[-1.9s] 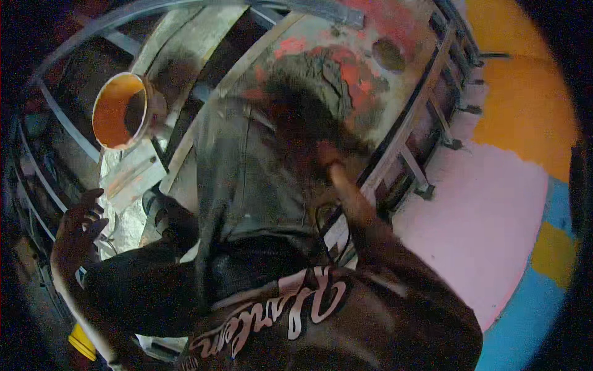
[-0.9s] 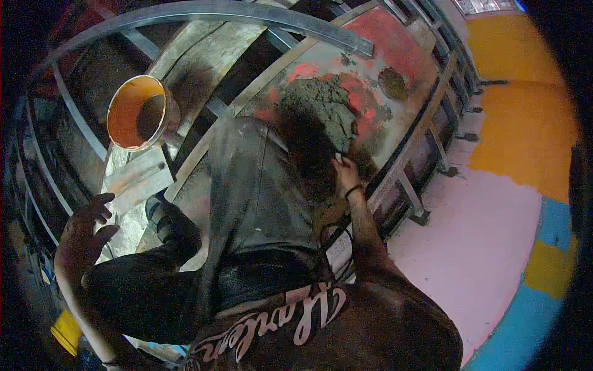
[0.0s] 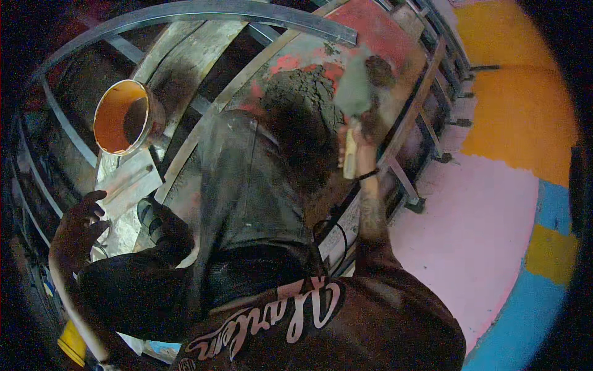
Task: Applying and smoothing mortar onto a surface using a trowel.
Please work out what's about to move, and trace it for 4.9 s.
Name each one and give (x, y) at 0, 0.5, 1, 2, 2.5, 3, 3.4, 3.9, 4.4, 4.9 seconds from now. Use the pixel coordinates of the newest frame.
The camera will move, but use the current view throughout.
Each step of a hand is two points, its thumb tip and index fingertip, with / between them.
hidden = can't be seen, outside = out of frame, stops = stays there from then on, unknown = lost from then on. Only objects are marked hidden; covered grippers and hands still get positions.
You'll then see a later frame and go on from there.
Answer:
orange-lined plastic bucket: (128, 117) (128, 117) (135, 116) (267, 49) (301, 56) (306, 60) (305, 58) (301, 59) (297, 58) (268, 40)
pointed trowel with wooden handle: (353, 100) (311, 138) (325, 143) (284, 152) (281, 151) (280, 152) (281, 152) (280, 150) (280, 150) (289, 171)
left hand: (102, 229)/(102, 196) (132, 217)/(130, 189) (112, 132)/(107, 136) (257, 38)/(242, 13) (322, 58)/(309, 23) (332, 66)/(321, 25) (337, 71)/(328, 28) (334, 73)/(328, 31) (333, 73)/(325, 29) (268, 13)/outside
right hand: (357, 125)/(342, 134) (318, 182)/(321, 182) (316, 180)/(320, 176) (287, 185)/(291, 173) (281, 181)/(284, 172) (275, 183)/(278, 173) (278, 180)/(278, 177) (276, 178)/(275, 173) (274, 180)/(277, 176) (284, 203)/(285, 198)

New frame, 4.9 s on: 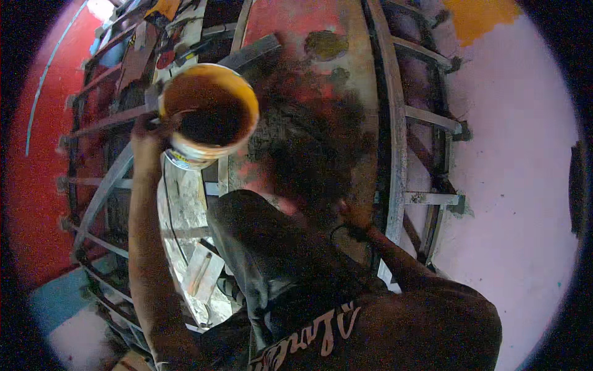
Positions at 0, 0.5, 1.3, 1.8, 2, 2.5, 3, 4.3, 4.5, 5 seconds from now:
orange-lined plastic bucket: (208, 115) (157, 206) (178, 239) (168, 243) stops
pointed trowel with wooden handle: (326, 184) (301, 138) (319, 158) (306, 145) (304, 128) (315, 99) (318, 105) (307, 121) (312, 121) (311, 124)
left hand: (172, 120)/(160, 114) (144, 237)/(146, 237) (165, 269)/(169, 267) (211, 340)/(193, 314) (200, 321)/(181, 299) (201, 318)/(186, 298) (207, 324)/(191, 302) (205, 323)/(187, 301) (202, 322)/(187, 299) (206, 332)/(188, 311)
right hand: (339, 214)/(338, 208) (310, 162)/(314, 159) (329, 174)/(338, 173) (322, 169)/(329, 169) (315, 150)/(324, 145) (329, 128)/(334, 118) (334, 131)/(339, 123) (336, 141)/(340, 125) (335, 138)/(341, 133) (325, 141)/(326, 143)

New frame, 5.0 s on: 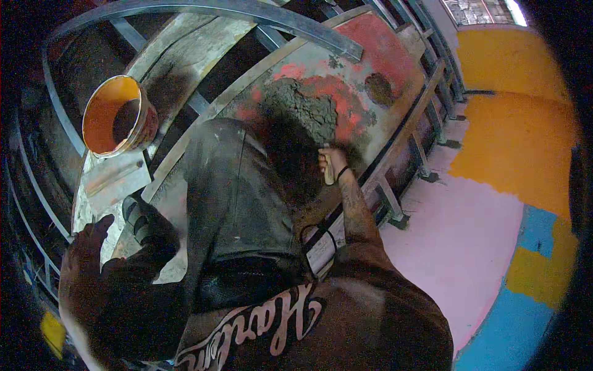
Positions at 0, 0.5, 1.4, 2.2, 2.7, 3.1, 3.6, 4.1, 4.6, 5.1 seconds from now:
pointed trowel with wooden handle: (321, 128) (361, 122) (302, 140) (395, 118) (303, 180) (317, 127) (344, 140) (312, 164) (316, 154) (310, 157)
left hand: (110, 265)/(101, 223) (104, 247)/(102, 201) (109, 247)/(108, 205) (109, 243)/(114, 199) (104, 239)/(105, 196) (104, 246)/(104, 204) (104, 243)/(101, 200) (107, 234)/(107, 190) (108, 235)/(106, 191) (105, 232)/(101, 188)
right hand: (319, 149)/(318, 151) (342, 149)/(353, 153) (302, 162)/(307, 158) (368, 143)/(362, 145) (303, 200)/(311, 200) (306, 150)/(312, 153) (345, 155)/(355, 158) (307, 176)/(314, 176) (314, 173)/(320, 172) (312, 174)/(317, 173)

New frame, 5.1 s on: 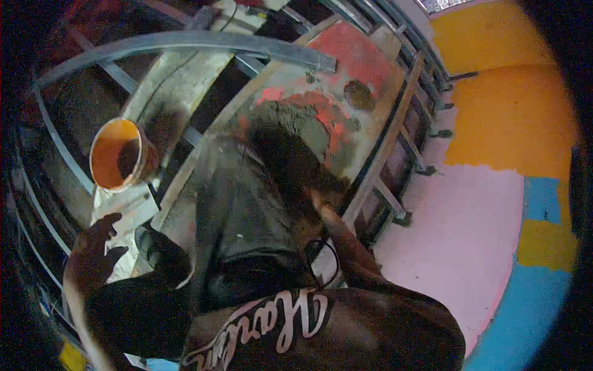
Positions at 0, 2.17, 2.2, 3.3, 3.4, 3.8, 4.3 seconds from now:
pointed trowel with wooden handle: (304, 171) (307, 151) (309, 151) (288, 143) (289, 146) (278, 161) (299, 180)
left hand: (122, 255)/(115, 217) (127, 284)/(116, 247) (127, 282)/(117, 246) (122, 266)/(111, 233) (124, 271)/(111, 234) (129, 270)/(121, 233) (125, 257)/(119, 223)
right hand: (308, 187)/(313, 185) (329, 166)/(328, 152) (329, 168)/(328, 155) (281, 162)/(273, 162) (289, 164)/(280, 163) (281, 169)/(275, 169) (300, 188)/(301, 188)

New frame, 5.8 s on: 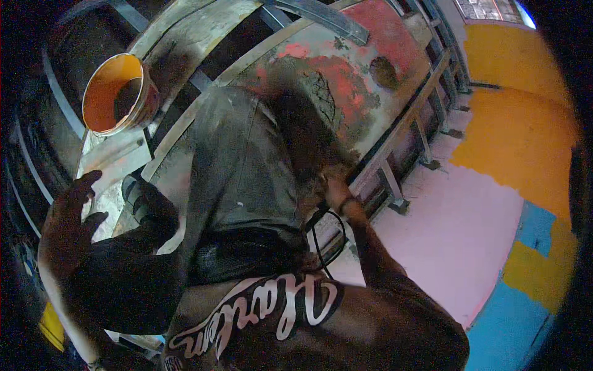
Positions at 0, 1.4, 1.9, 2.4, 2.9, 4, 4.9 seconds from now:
pointed trowel with wooden handle: (318, 153) (381, 122) (301, 119) (371, 119) (370, 99) (330, 120) (301, 172)
left hand: (96, 220)/(95, 175) (99, 203)/(100, 159) (94, 216)/(90, 171) (97, 197)/(96, 153) (97, 195)/(96, 153) (103, 206)/(101, 159) (97, 201)/(95, 157)
right hand: (318, 179)/(322, 172) (353, 156)/(362, 155) (307, 149)/(309, 148) (355, 156)/(355, 154) (365, 128)/(352, 126) (324, 149)/(321, 147) (310, 205)/(299, 202)

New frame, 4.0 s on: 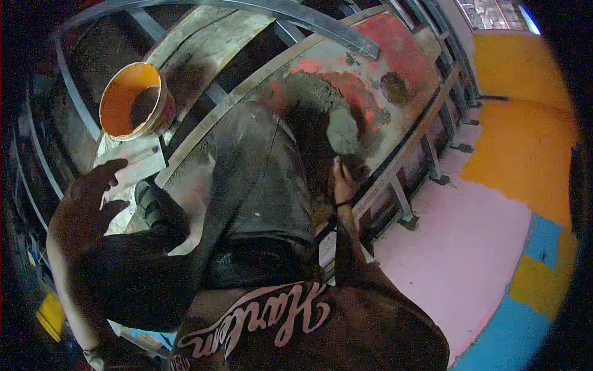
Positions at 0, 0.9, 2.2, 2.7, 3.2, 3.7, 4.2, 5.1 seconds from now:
pointed trowel with wooden handle: (341, 135) (312, 186) (347, 126) (379, 145) (371, 110) (330, 117) (319, 142) (309, 168)
left hand: (118, 208)/(119, 164) (112, 203)/(112, 161) (108, 210)/(110, 165) (112, 205)/(115, 162) (121, 222)/(120, 174) (117, 228)/(112, 183) (117, 223)/(115, 181) (93, 228)/(91, 186)
right hand: (335, 164)/(332, 162) (320, 218)/(309, 216) (345, 153)/(354, 144) (365, 169)/(372, 158) (363, 140)/(367, 131) (346, 136)/(345, 126) (330, 156)/(334, 165) (304, 189)/(304, 187)

